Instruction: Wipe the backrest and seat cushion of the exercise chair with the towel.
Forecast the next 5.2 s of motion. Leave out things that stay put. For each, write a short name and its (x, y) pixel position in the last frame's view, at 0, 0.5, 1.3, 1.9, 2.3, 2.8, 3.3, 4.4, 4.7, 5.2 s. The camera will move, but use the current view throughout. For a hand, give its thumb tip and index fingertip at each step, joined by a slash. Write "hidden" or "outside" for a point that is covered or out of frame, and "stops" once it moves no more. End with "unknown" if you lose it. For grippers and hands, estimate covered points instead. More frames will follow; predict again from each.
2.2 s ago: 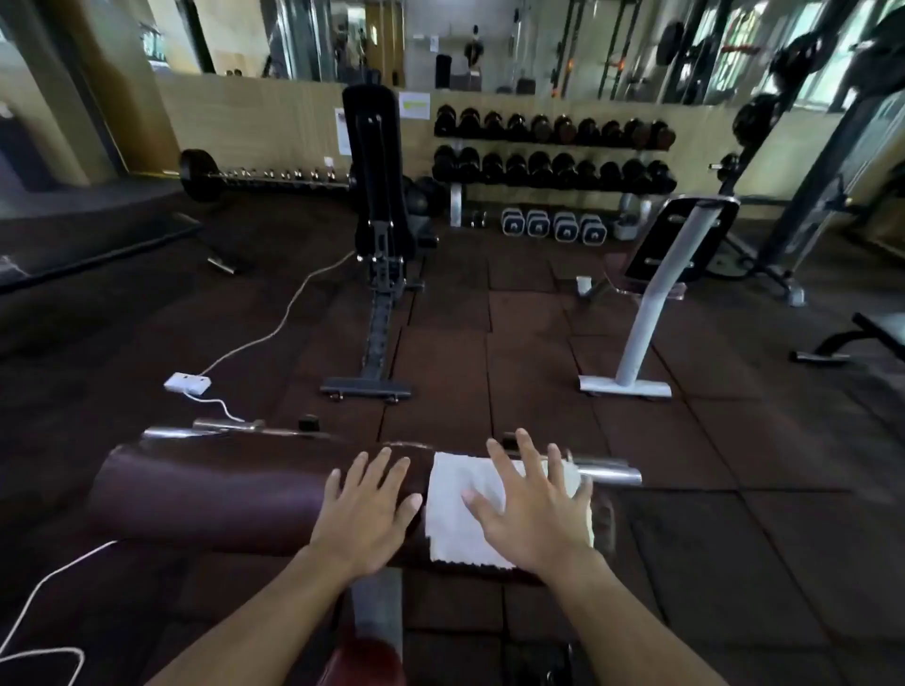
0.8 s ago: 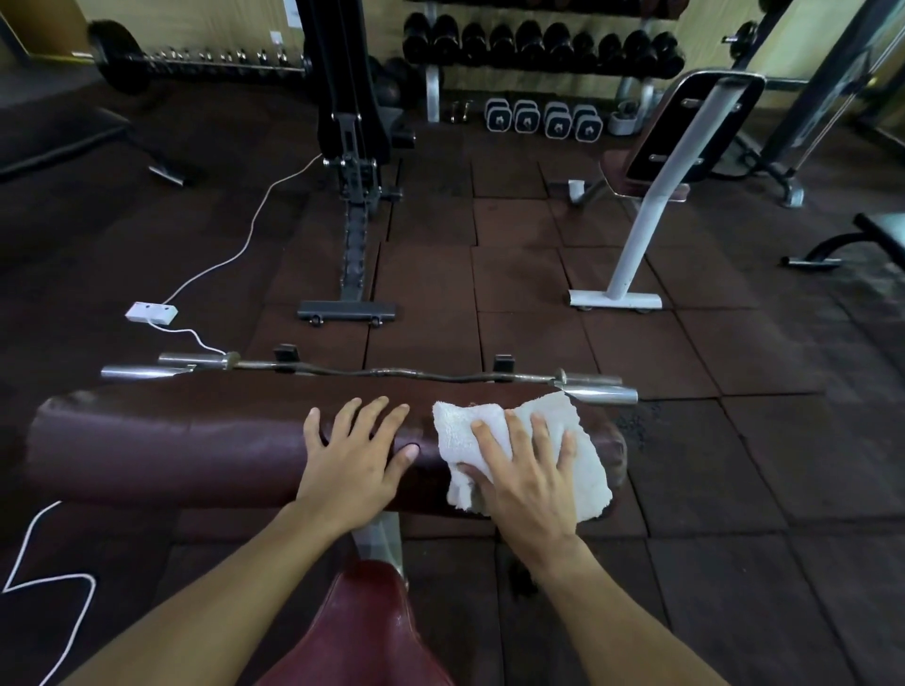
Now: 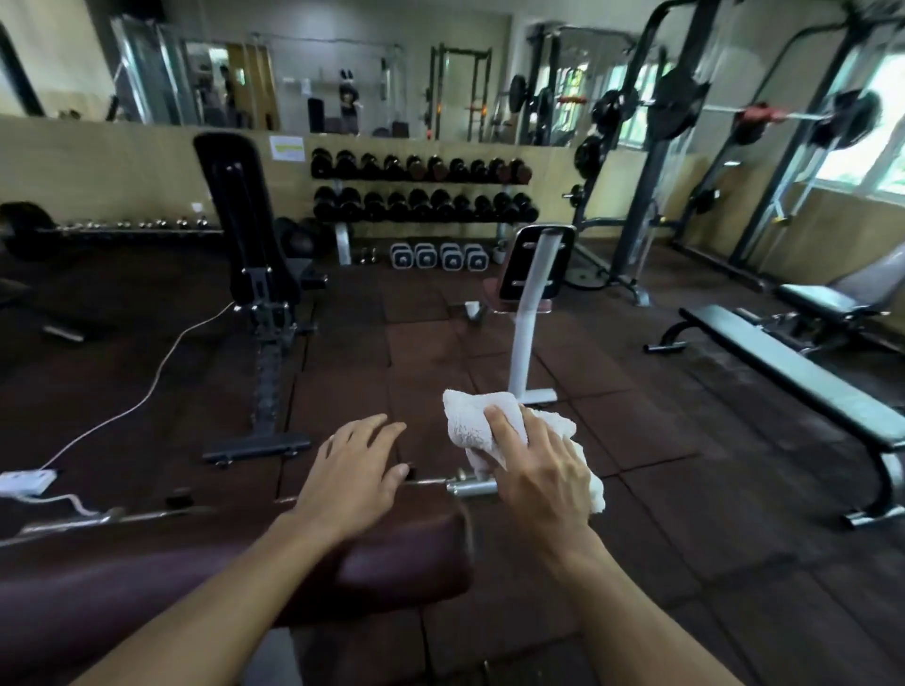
white towel: (520, 443) outside outside (655, 241) (538, 221) (438, 190) (372, 167) (254, 140) (241, 135) (238, 143)
left hand: (407, 460)/(403, 414) outside (866, 309)/(850, 274) (637, 250)/(607, 240) (521, 231)/(499, 221) (423, 201)/(403, 194) (358, 180)/(343, 170) (256, 144)/(240, 138) (259, 148)/(243, 138) (259, 153)/(243, 142)
right hand: (491, 439)/(500, 413) outside outside (650, 249)/(647, 232) (534, 238)/(530, 216) (431, 196)/(427, 187) (364, 170)/(361, 166) (252, 140)/(239, 142) (246, 137)/(230, 135) (256, 147)/(236, 133)

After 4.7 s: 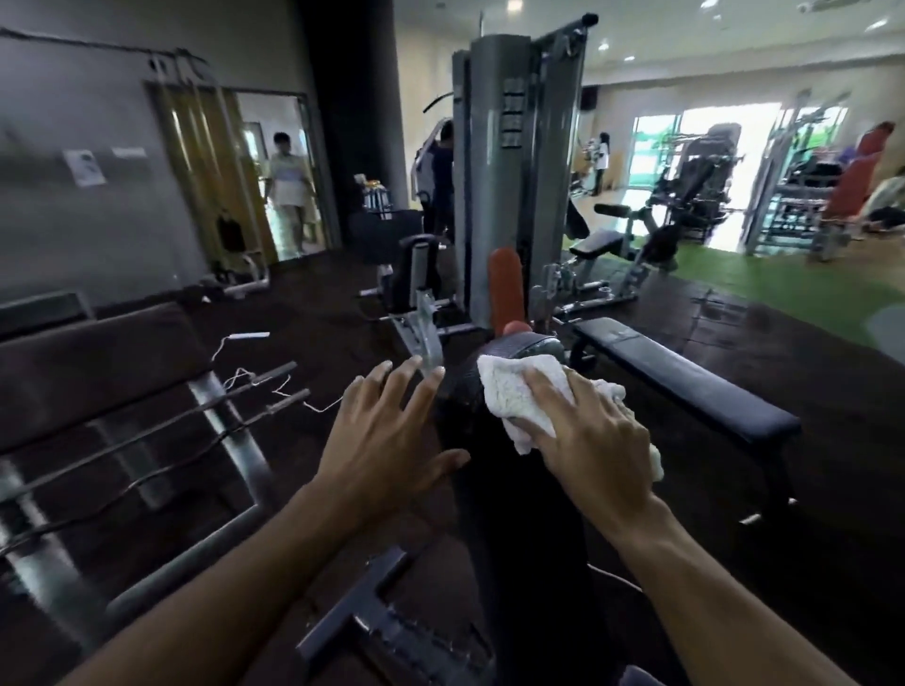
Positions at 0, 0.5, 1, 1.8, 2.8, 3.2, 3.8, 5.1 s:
white towel: (566, 410) (544, 413) (546, 443) (559, 436) (556, 442) (548, 465) (554, 435) (567, 382)
left hand: (466, 455)/(432, 375) (501, 483)/(454, 393) (481, 475)/(464, 385) (481, 450)/(460, 385) (489, 450)/(458, 388) (492, 451)/(462, 386) (486, 455)/(458, 391) (472, 470)/(463, 390)
right hand: (513, 411)/(533, 377) (507, 461)/(507, 377) (509, 479)/(506, 409) (516, 451)/(521, 384) (514, 441)/(521, 391) (498, 474)/(505, 415) (502, 441)/(508, 377) (548, 362)/(556, 325)

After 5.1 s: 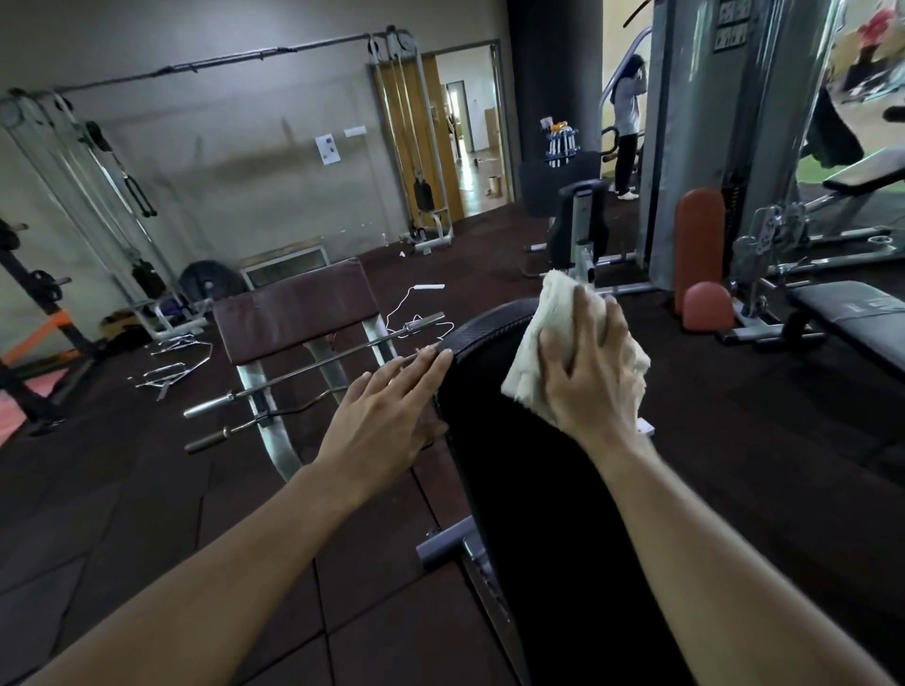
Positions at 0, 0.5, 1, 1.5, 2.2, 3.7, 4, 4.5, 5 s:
white towel: (578, 356) (563, 395) (531, 462) (539, 479) (560, 470) (574, 443) (590, 392) (592, 428) (534, 510)
left hand: (444, 428)/(441, 350) (433, 440)/(441, 353) (441, 438)/(440, 354) (456, 447)/(438, 355) (464, 468)/(469, 366) (464, 468)/(473, 363) (460, 471)/(471, 363) (462, 472)/(472, 365) (461, 474)/(471, 378)
right hand: (548, 330)/(583, 289) (514, 380)/(551, 331) (465, 471)/(489, 411) (477, 488)/(500, 427) (512, 457)/(538, 410) (529, 423)/(567, 376) (579, 351)/(618, 316) (567, 403)/(613, 369) (479, 497)/(523, 444)

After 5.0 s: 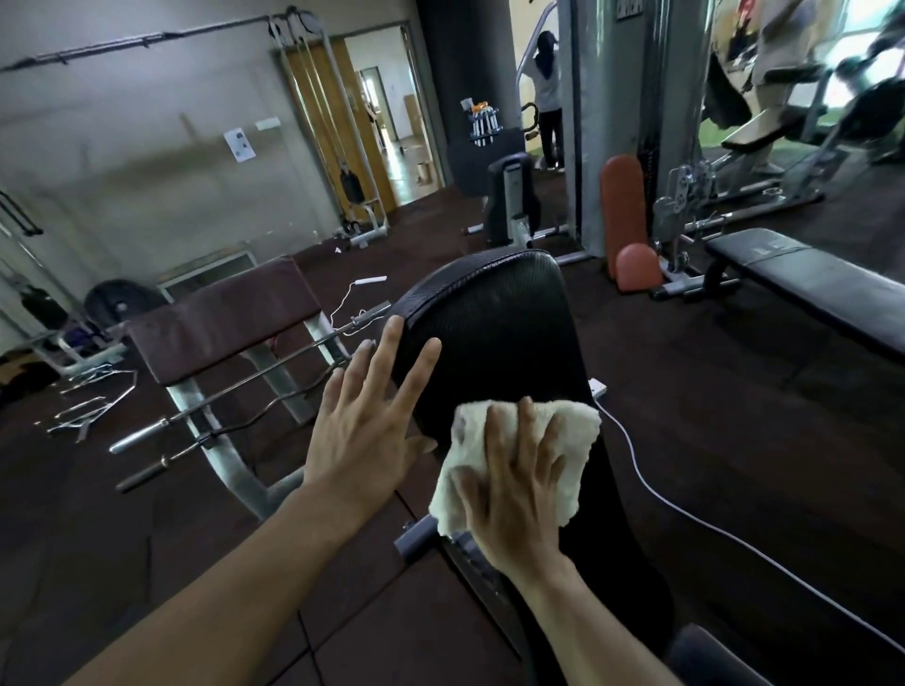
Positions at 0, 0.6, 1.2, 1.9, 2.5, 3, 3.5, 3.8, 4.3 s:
white towel: (513, 467) (534, 485) (530, 519) (554, 578) (560, 548) (567, 491) (575, 458) (579, 454) (583, 503)
left hand: (433, 445)/(430, 337) (440, 459)/(429, 368) (463, 509)/(429, 426) (496, 567)/(474, 498) (496, 566)/(479, 485) (503, 574)/(477, 482) (507, 575)/(478, 483) (506, 576)/(481, 489) (500, 564)/(483, 502)
right hand: (455, 465)/(493, 403) (475, 488)/(506, 424) (468, 517)/(492, 454) (503, 583)/(519, 529) (513, 546)/(532, 492) (522, 491)/(535, 434) (534, 451)/(554, 400) (537, 451)/(558, 393) (545, 499)/(567, 446)

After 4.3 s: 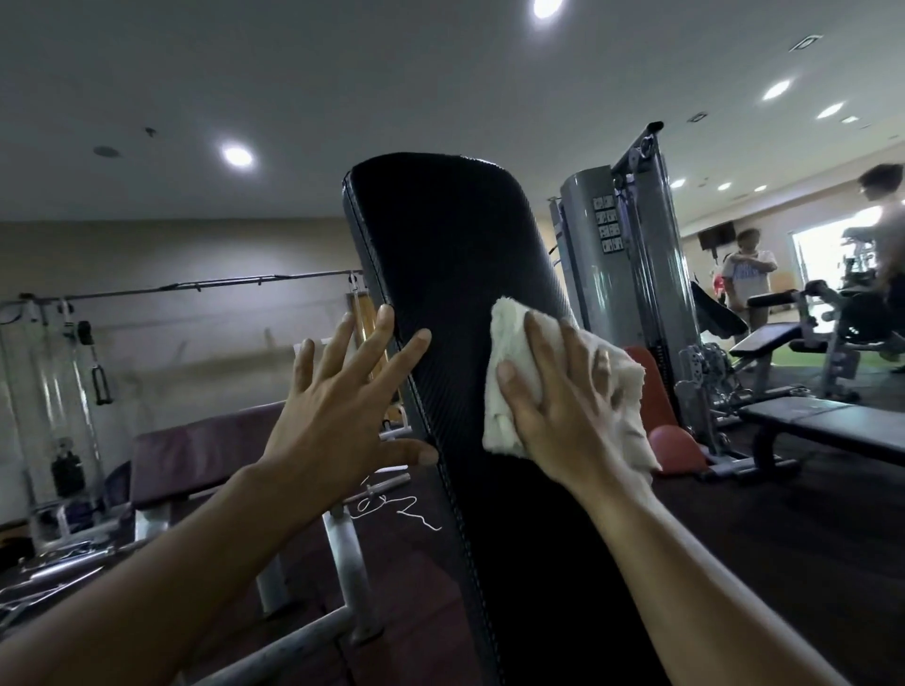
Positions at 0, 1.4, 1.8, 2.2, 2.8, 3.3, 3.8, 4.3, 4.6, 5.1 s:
white towel: (567, 392) (546, 473) (537, 533) (544, 495) (569, 547) (593, 488) (607, 499) (619, 549) (631, 589) (591, 628)
left hand: (445, 457)/(422, 323) (437, 531)/(427, 381) (444, 531)/(428, 382) (432, 531)/(427, 387) (468, 541)/(431, 382) (475, 545)/(435, 382) (472, 544)/(433, 385) (473, 543)/(431, 385) (472, 541)/(431, 383) (474, 548)/(431, 384)
right hand: (509, 365)/(536, 312) (469, 454)/(500, 377) (448, 543)/(470, 444) (463, 479)/(494, 397) (496, 549)/(517, 458) (524, 462)/(553, 392) (538, 481)/(569, 410) (553, 533)/(578, 452) (561, 566)/(587, 485) (503, 623)/(539, 517)

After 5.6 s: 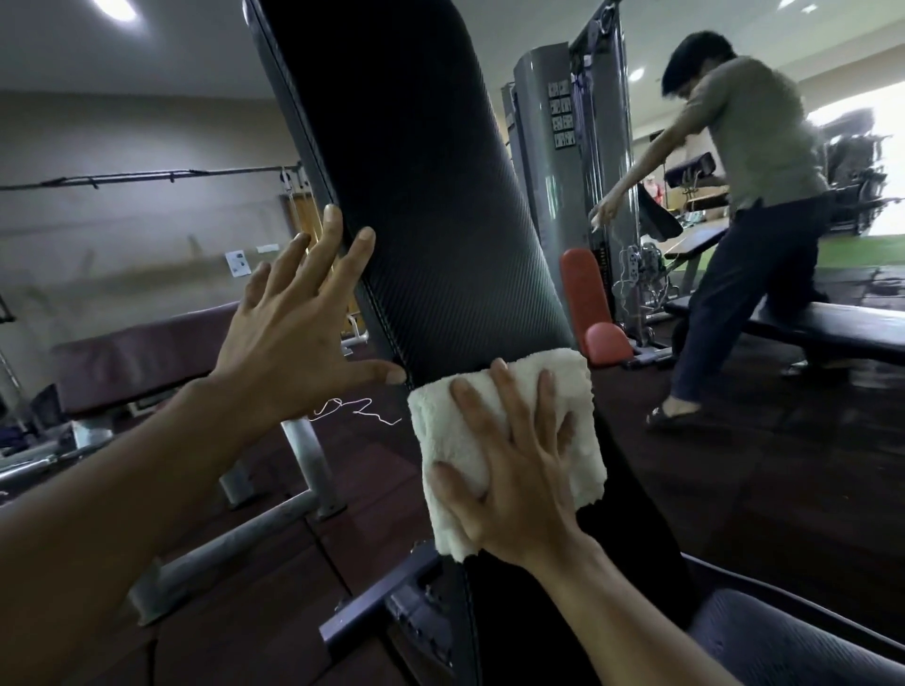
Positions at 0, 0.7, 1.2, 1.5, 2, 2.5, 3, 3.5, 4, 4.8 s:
white towel: (506, 448) (531, 485) (544, 523) (557, 505) (555, 495) (590, 447) (617, 503) (600, 562) (642, 526) (562, 637)
left hand: (414, 377)/(361, 226) (438, 461)/(418, 336) (452, 475)/(422, 346) (453, 476)/(423, 347) (453, 473)/(421, 346) (457, 475)/(426, 344) (458, 479)/(426, 347) (500, 599)/(498, 465) (508, 595)/(499, 464) (500, 603)/(504, 459)
right hand: (431, 461)/(462, 373) (463, 496)/(490, 410) (475, 527)/(506, 444) (488, 501)/(524, 426) (495, 494)/(519, 415) (544, 422)/(573, 369) (581, 481)/(610, 437) (552, 545)/(594, 481) (614, 485)/(645, 464) (522, 625)/(587, 566)

